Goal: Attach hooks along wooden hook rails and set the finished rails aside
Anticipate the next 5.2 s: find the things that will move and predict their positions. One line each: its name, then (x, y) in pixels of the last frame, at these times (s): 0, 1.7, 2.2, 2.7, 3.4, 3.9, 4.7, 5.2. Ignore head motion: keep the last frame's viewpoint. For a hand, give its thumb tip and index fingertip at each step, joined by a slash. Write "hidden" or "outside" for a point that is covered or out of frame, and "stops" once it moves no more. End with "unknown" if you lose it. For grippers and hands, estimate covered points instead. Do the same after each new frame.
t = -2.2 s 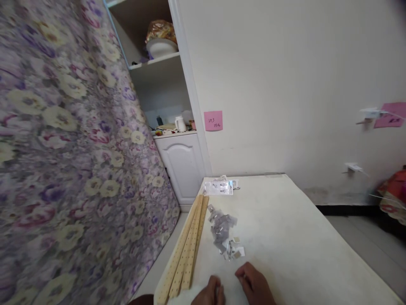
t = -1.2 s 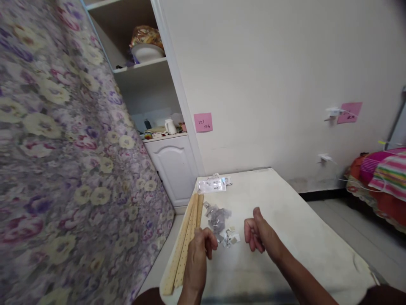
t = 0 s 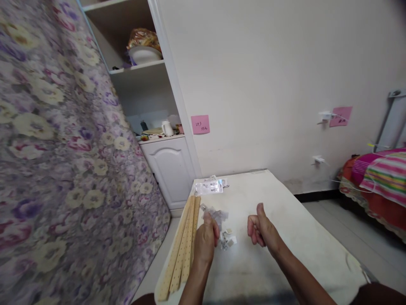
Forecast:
perforated wooden rail: (192, 236) (204, 247) (227, 254) (260, 270) (255, 260) (257, 258) stops
right hand: (259, 205)/(251, 235) (212, 286)/(210, 283) (266, 286)/(256, 285) unknown

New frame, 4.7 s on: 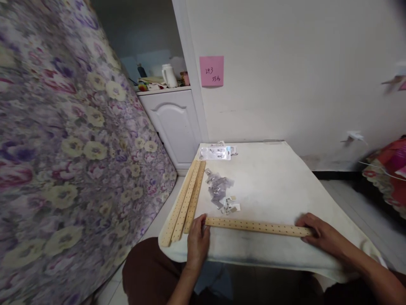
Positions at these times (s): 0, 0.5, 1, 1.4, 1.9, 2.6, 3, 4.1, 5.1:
metal hook with white square backing: hidden hidden hidden hidden hidden hidden hidden (232, 209) (219, 231)
left hand: (207, 226)/(206, 215) (208, 224)/(207, 214) (204, 223)/(205, 213) (204, 221)/(206, 213) (206, 225)/(205, 214) (205, 226)/(205, 216) (203, 227)/(204, 216) (203, 227)/(204, 214) (223, 237)/(222, 240)
right hand: (304, 236)/(300, 231) (305, 237)/(299, 227) (305, 237)/(300, 227) (305, 236)/(301, 229) (304, 236)/(301, 231) (301, 237)/(298, 232) (276, 213)/(273, 212) (234, 213)/(235, 213) (228, 240)/(221, 240)

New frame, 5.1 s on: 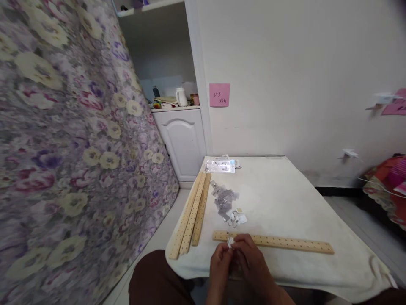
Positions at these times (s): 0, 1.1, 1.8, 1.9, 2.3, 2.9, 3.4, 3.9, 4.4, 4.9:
metal hook with white square backing: (230, 241) (227, 245) (224, 249) (222, 248) (219, 241) (219, 236) stops
left hand: (234, 248)/(233, 252) (228, 248)/(225, 243) (223, 246)/(220, 251) (221, 245)/(218, 250) (218, 239)/(215, 243) (218, 241)/(218, 243) (220, 241)/(218, 237) (218, 242)/(219, 238) (220, 241)/(222, 240) (220, 243)/(223, 242)
right hand: (239, 251)/(232, 250) (231, 247)/(235, 250) (228, 247)/(229, 245) (227, 247)/(226, 244) (229, 246)/(218, 240) (227, 239)/(217, 234) (226, 232)/(218, 230) (225, 231)/(217, 231) (226, 231)/(218, 231) (224, 236)/(216, 232)

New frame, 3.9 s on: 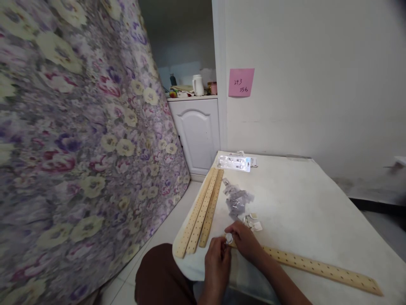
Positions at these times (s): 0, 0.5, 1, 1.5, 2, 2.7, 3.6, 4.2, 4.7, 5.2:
perforated wooden rail: (296, 261) (296, 261) (296, 261) (296, 261) (296, 261) (296, 261) (296, 261) (295, 263) (295, 264) (283, 262)
left hand: (228, 247)/(229, 243) (230, 247)/(232, 245) (230, 248)/(232, 247) (230, 248)/(230, 247) (229, 249)/(227, 244) (229, 247)/(231, 251) (229, 249)/(230, 247) (229, 250)/(225, 240) (221, 248)/(220, 246) (224, 252)/(225, 260)
right hand: (236, 235)/(227, 233) (236, 236)/(227, 234) (234, 240)/(226, 235) (234, 240)/(226, 235) (234, 242)/(226, 234) (232, 238)/(226, 234) (231, 234)/(226, 232) (269, 256)/(263, 240) (300, 268)/(291, 257) (288, 269)/(281, 259)

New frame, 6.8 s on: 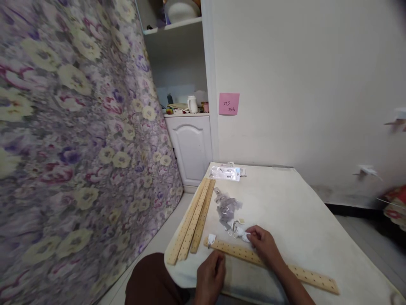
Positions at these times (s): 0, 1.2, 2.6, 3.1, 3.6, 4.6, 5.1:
metal hook with white square backing: (246, 236) (228, 244) stops
left hand: (223, 260)/(225, 266) (226, 256)/(229, 256) (227, 256)/(230, 257) (227, 257)/(230, 258) (226, 257)/(229, 256) (225, 261)/(225, 271) (225, 263)/(226, 271)
right hand: (248, 235)/(246, 235) (230, 238)/(225, 239) (229, 243)/(226, 240) (229, 243)/(225, 240) (230, 242)/(226, 238) (244, 234)/(243, 231) (244, 233)/(244, 231)

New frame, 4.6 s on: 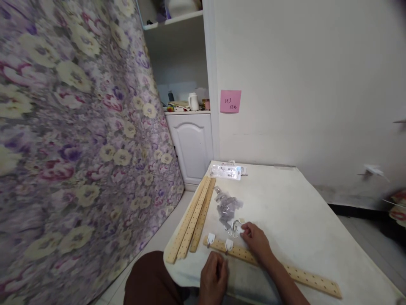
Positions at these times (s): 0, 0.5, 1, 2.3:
metal hook with white square backing: (239, 228) (240, 228) hidden (259, 256)
left hand: (224, 261)/(224, 271) (225, 263)/(225, 271) (225, 262)/(224, 271) (261, 257)/(257, 250)

